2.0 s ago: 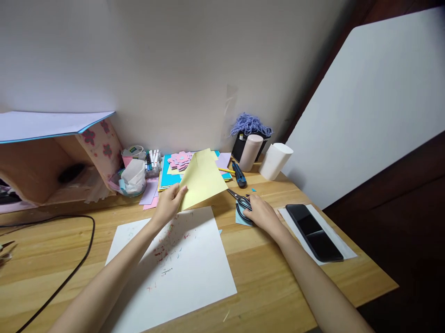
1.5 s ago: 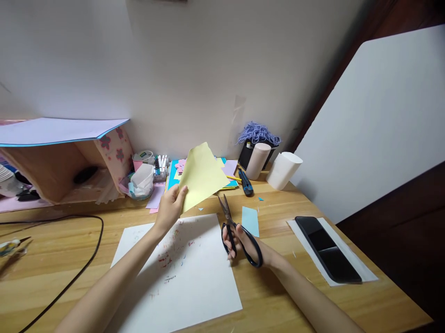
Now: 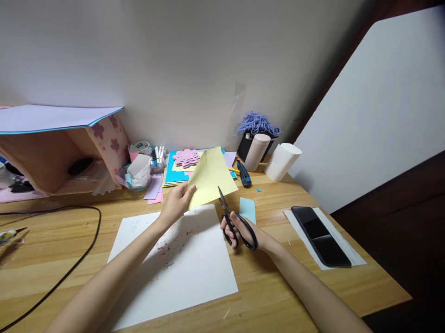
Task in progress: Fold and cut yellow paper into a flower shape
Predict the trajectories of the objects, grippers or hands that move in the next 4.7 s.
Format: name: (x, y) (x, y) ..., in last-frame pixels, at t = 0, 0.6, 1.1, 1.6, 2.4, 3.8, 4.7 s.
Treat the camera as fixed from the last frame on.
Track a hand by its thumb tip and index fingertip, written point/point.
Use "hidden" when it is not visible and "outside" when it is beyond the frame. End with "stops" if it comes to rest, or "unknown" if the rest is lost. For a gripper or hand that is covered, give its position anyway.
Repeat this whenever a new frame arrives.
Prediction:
large yellow paper sheet: (211, 178) (210, 176) (210, 179) (213, 183) (214, 186) (207, 201) (205, 209)
left hand: (195, 187)/(192, 197) (194, 186)/(190, 195) (196, 187)/(195, 193) (199, 190)/(199, 196) (204, 192)/(203, 199) (203, 193)/(199, 203) (206, 194)/(206, 206)
right hand: (232, 212)/(224, 228) (224, 216)/(226, 226) (228, 214)/(224, 227) (226, 214)/(225, 227) (226, 214)/(224, 225) (225, 217)/(222, 231) (223, 221)/(223, 232)

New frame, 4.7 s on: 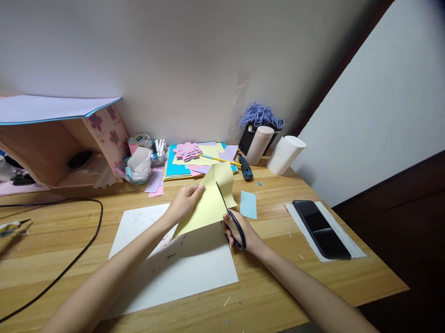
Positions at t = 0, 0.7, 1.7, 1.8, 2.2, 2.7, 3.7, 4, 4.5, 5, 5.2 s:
large yellow paper sheet: (206, 203) (206, 208) (200, 228) (200, 228) (199, 232) (200, 236) (188, 232) stops
black scissors: (230, 218) (231, 216) (223, 224) (223, 224) (223, 222) (224, 221) (239, 203) (248, 194) (246, 197) (241, 199) (241, 201)
yellow paper strip: hidden hidden hidden hidden hidden (223, 197) (222, 216) (222, 216) (204, 187) (152, 184) (154, 184)
left hand: (206, 187)/(206, 200) (210, 190)/(210, 203) (206, 187)/(200, 200) (206, 187)/(199, 200) (209, 190)/(205, 202) (211, 192)/(204, 205) (203, 194)/(193, 204) (212, 200)/(207, 190) (189, 187)/(189, 190) (150, 195)/(151, 189) (161, 191)/(165, 190)
right hand: (224, 214)/(224, 225) (225, 212)/(222, 222) (215, 222)/(210, 230) (215, 222)/(210, 229) (215, 221)/(210, 228) (218, 219)/(214, 230) (233, 198)/(233, 209) (243, 192)/(249, 200) (240, 195)/(245, 201) (236, 198)/(241, 203) (240, 200)/(244, 200)

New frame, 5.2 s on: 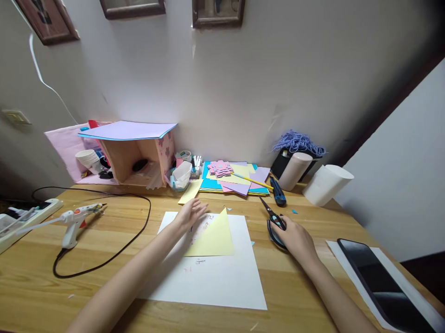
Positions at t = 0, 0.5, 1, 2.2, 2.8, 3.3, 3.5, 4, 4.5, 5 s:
large yellow paper sheet: (215, 239) (220, 239) (227, 219) (224, 221) (218, 248) (215, 237) (214, 233) (219, 236) (220, 230) (224, 237)
left hand: (198, 198)/(200, 198) (223, 231)/(216, 230) (227, 235)/(221, 206) (222, 230)/(222, 219) (212, 212)/(219, 218) (210, 227)/(219, 218) (218, 226)/(222, 220) (223, 235)/(224, 225) (222, 231)/(222, 227) (225, 225)/(228, 238)
right hand: (272, 221)/(276, 224) (277, 218)/(277, 217) (236, 230)/(240, 234) (239, 236)/(230, 230) (228, 263)/(220, 265) (236, 248)/(227, 248) (235, 240)/(232, 243) (238, 236)/(237, 239) (240, 241)/(235, 241) (240, 229)/(242, 237)

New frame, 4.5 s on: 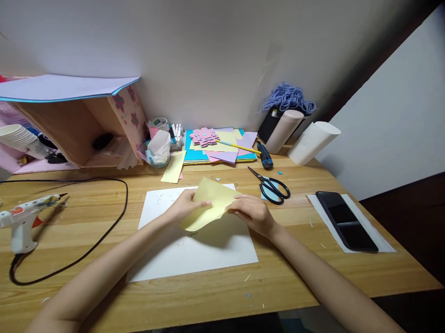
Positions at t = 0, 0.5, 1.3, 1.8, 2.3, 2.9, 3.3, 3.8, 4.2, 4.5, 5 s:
large yellow paper sheet: (209, 203) (215, 209) (210, 217) (209, 217) (209, 216) (212, 211) (220, 220) (224, 209) (224, 206) stops
left hand: (212, 204)/(211, 200) (214, 199)/(219, 210) (215, 200)/(213, 211) (215, 198)/(211, 208) (212, 196)/(214, 201) (209, 193)/(210, 199) (213, 199)/(212, 208) (210, 194)/(212, 199) stops
right hand: (232, 212)/(227, 213) (231, 200)/(233, 206) (226, 207)/(231, 213) (227, 207)/(230, 213) (225, 205)/(229, 213) (230, 201)/(235, 204) (235, 200)/(240, 201) (229, 198)/(226, 190) (233, 191)/(228, 192) (235, 191)/(230, 189) (238, 190)/(235, 186)

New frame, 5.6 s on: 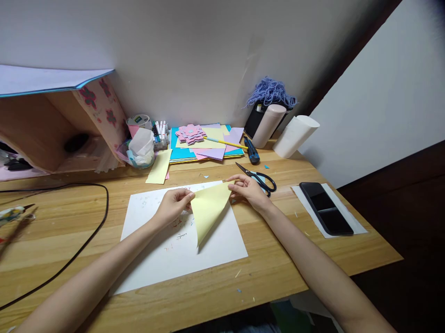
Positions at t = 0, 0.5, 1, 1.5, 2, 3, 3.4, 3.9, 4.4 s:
large yellow paper sheet: (208, 208) (208, 209) (209, 208) (209, 208) (208, 207) (207, 194) (206, 192) (204, 192) (201, 191)
left hand: (196, 194)/(196, 200) (197, 195)/(194, 203) (198, 195)/(194, 203) (198, 195)/(194, 202) (198, 195)/(195, 201) (192, 187)/(194, 190) (190, 185)/(192, 189) (188, 185)/(190, 188) (185, 184)/(189, 187)
right hand: (229, 186)/(227, 180) (228, 185)/(227, 183) (231, 179)/(231, 188) (223, 192)/(226, 193) (228, 179)/(224, 190) (208, 200)/(207, 202) (205, 206)/(203, 206) (202, 213)/(201, 212) (201, 216)/(200, 218)

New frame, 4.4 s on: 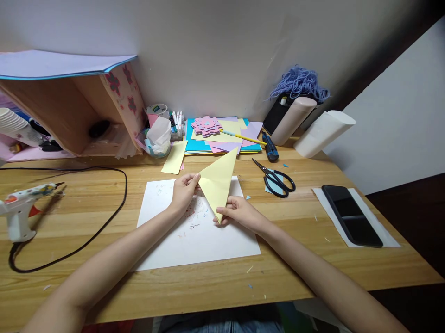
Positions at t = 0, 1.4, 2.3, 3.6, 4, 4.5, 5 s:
large yellow paper sheet: (217, 183) (216, 181) (226, 184) (225, 182) (228, 170) (214, 176) (221, 174)
left hand: (201, 174)/(204, 178) (200, 174)/(201, 178) (227, 204)/(224, 211) (223, 203)/(223, 208) (211, 180)/(211, 184) (216, 190)/(217, 196) (202, 180)/(200, 183)
right hand: (216, 208)/(214, 210) (218, 226)/(222, 219) (222, 199)/(220, 204) (266, 167)/(261, 169) (247, 182)/(248, 184) (230, 194)/(230, 195) (234, 190)/(236, 193)

